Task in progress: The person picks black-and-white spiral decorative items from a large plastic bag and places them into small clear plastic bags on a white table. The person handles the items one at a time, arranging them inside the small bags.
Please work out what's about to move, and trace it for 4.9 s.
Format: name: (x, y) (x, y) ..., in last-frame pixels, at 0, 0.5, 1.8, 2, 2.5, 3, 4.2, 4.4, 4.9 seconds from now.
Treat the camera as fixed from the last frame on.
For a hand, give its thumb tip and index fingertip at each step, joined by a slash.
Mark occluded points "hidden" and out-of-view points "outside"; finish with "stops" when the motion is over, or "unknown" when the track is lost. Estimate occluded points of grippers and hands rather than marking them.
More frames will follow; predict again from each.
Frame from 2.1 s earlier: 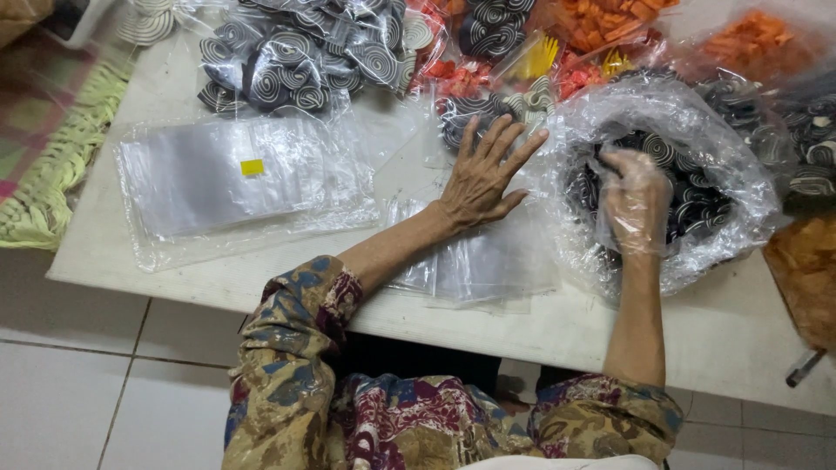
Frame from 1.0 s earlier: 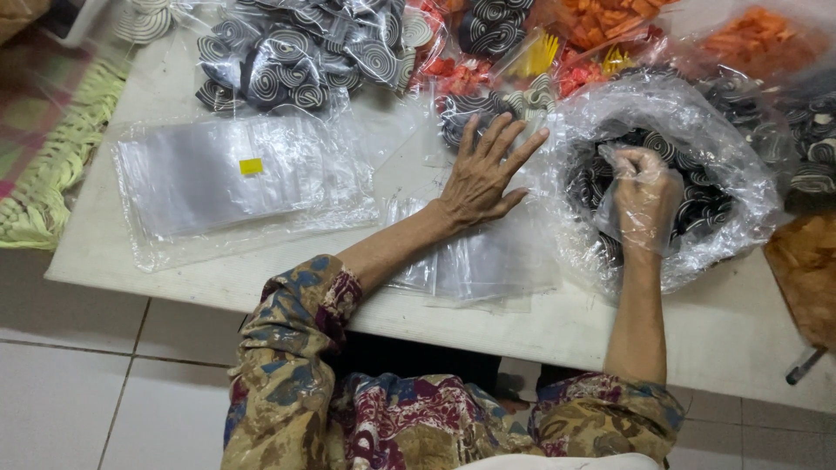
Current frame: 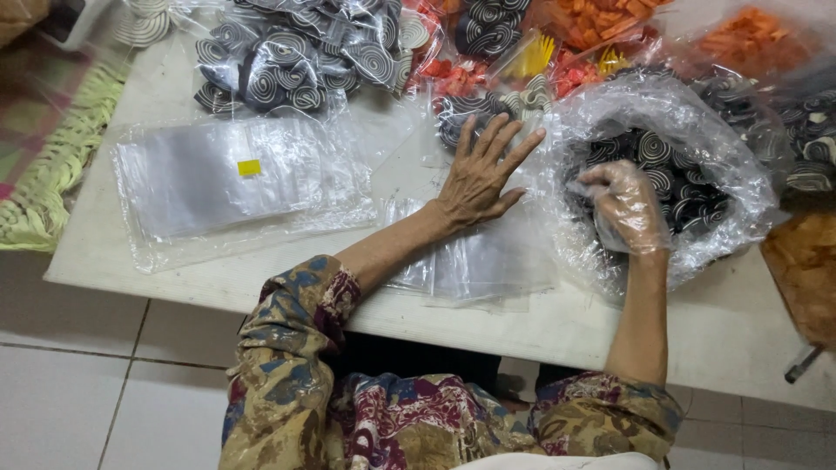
black-and-white spiral piece: hidden hidden hidden hidden (620, 161) (571, 169) (530, 171) (520, 173) hidden
right hand: (588, 196)/(578, 179) (593, 177)/(595, 162) (609, 158)/(612, 161) (626, 172)/(622, 155) (642, 146)/(650, 146) (587, 158)/(599, 161) (557, 175)/(577, 149) (542, 189)/(563, 151) (543, 191)/(551, 156)

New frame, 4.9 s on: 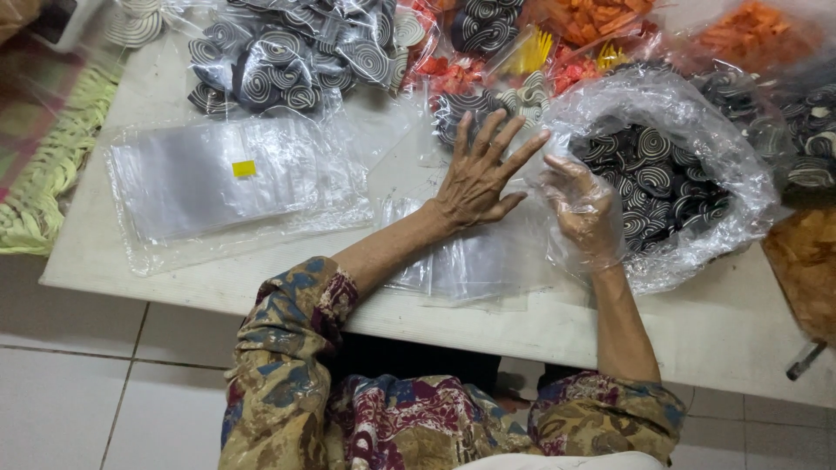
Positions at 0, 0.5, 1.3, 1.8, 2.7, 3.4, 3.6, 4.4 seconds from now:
black-and-white spiral piece: hidden hidden hidden hidden (597, 168) (572, 180) (559, 194) (573, 183)
right hand: (542, 188)/(550, 154) (551, 190)/(544, 159) (580, 189)/(578, 166) (608, 181)/(595, 158) (587, 155)/(607, 145) (606, 162)/(607, 153) (598, 170)/(596, 159) (563, 200)/(562, 183)

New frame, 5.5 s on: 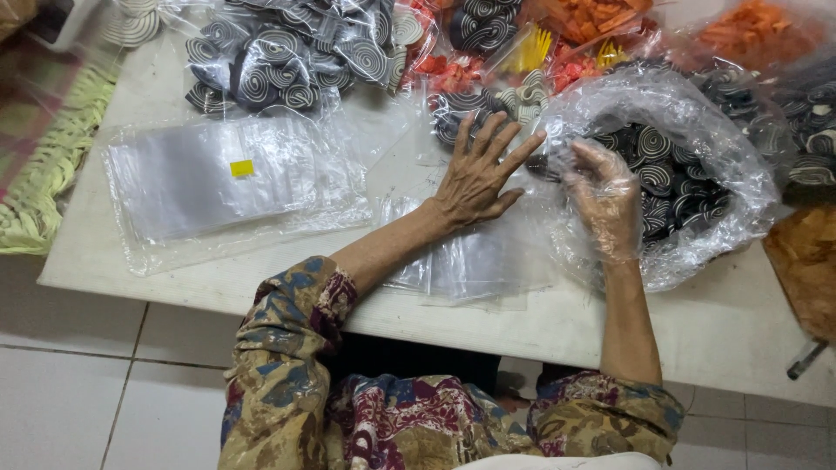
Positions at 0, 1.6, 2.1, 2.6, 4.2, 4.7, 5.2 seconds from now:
black-and-white spiral piece: (539, 163) (514, 176) (514, 176) (514, 176) (514, 176) (514, 176) hidden
right hand: (556, 172)/(570, 145) (597, 185)/(581, 157) (670, 176)/(682, 161) (702, 188)/(692, 168) (672, 189)/(679, 161) (718, 188)/(708, 154) (725, 176)/(713, 148)

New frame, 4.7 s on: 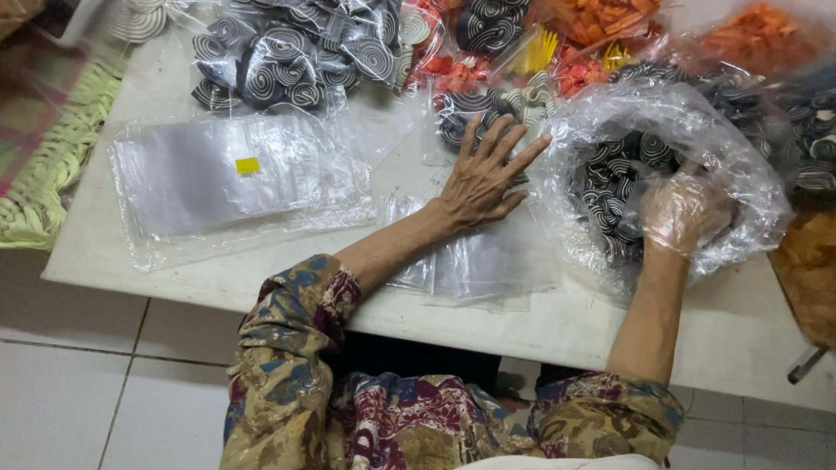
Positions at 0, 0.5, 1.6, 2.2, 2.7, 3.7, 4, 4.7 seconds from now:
right hand: (720, 190)/(710, 156) (727, 179)/(715, 150) (627, 145)/(643, 141) (604, 162)/(605, 181) (647, 153)/(638, 147) (598, 163)/(599, 154) (608, 163)/(607, 154) (614, 163)/(616, 167)

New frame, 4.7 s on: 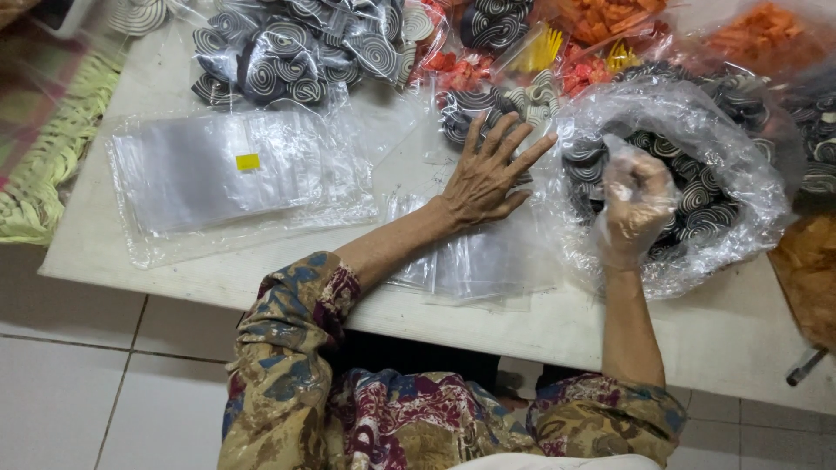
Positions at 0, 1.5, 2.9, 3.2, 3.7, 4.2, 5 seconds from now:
small clear plastic bag with spiral pieces: (509, 166) (511, 164) (520, 145) (519, 150) (515, 150) (514, 152) (510, 143)
black-and-white spiral piece: (584, 154) (531, 170) (549, 152) (538, 152) (530, 152) (523, 153) hidden
left hand: (532, 191)/(551, 139) (523, 192)/(551, 139) (506, 130)/(502, 117) (516, 163)/(520, 127) (510, 165)/(514, 139) (512, 167)/(516, 143) (514, 163)/(515, 152)
right hand: (616, 161)/(618, 165) (536, 186)/(570, 139) (571, 170)/(599, 141) (550, 169)/(591, 132) (546, 172)/(575, 132) (538, 179)/(565, 137) (538, 182)/(557, 134)

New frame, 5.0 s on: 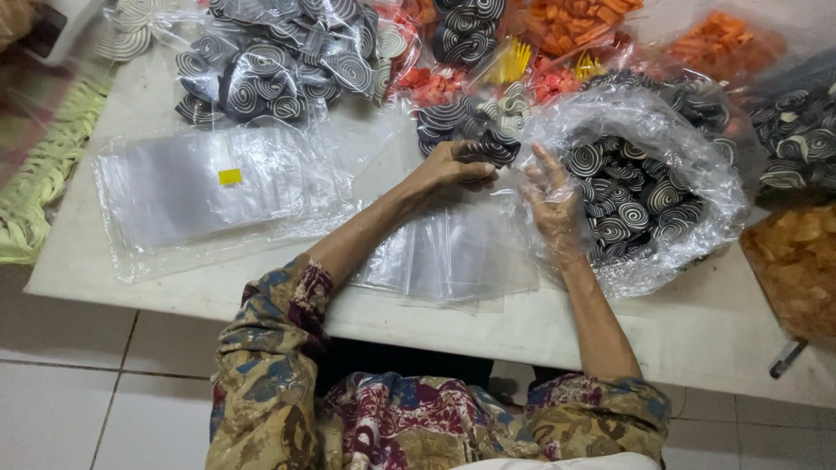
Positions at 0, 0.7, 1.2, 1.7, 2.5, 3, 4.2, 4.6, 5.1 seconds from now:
small clear plastic bag with spiral pieces: (490, 151) (484, 149) (480, 146) (481, 145) (477, 136) stops
black-and-white spiral piece: hidden hidden hidden hidden (590, 154) (573, 171) (532, 177) (522, 171) (513, 161)
right hand: (519, 188)/(535, 141) (521, 201)/(529, 139) (593, 168)/(590, 159) (603, 168)/(601, 164) (602, 168)/(605, 162) (588, 170)/(586, 167) (559, 176)/(554, 163) (556, 174)/(574, 138) (536, 183)/(576, 129)

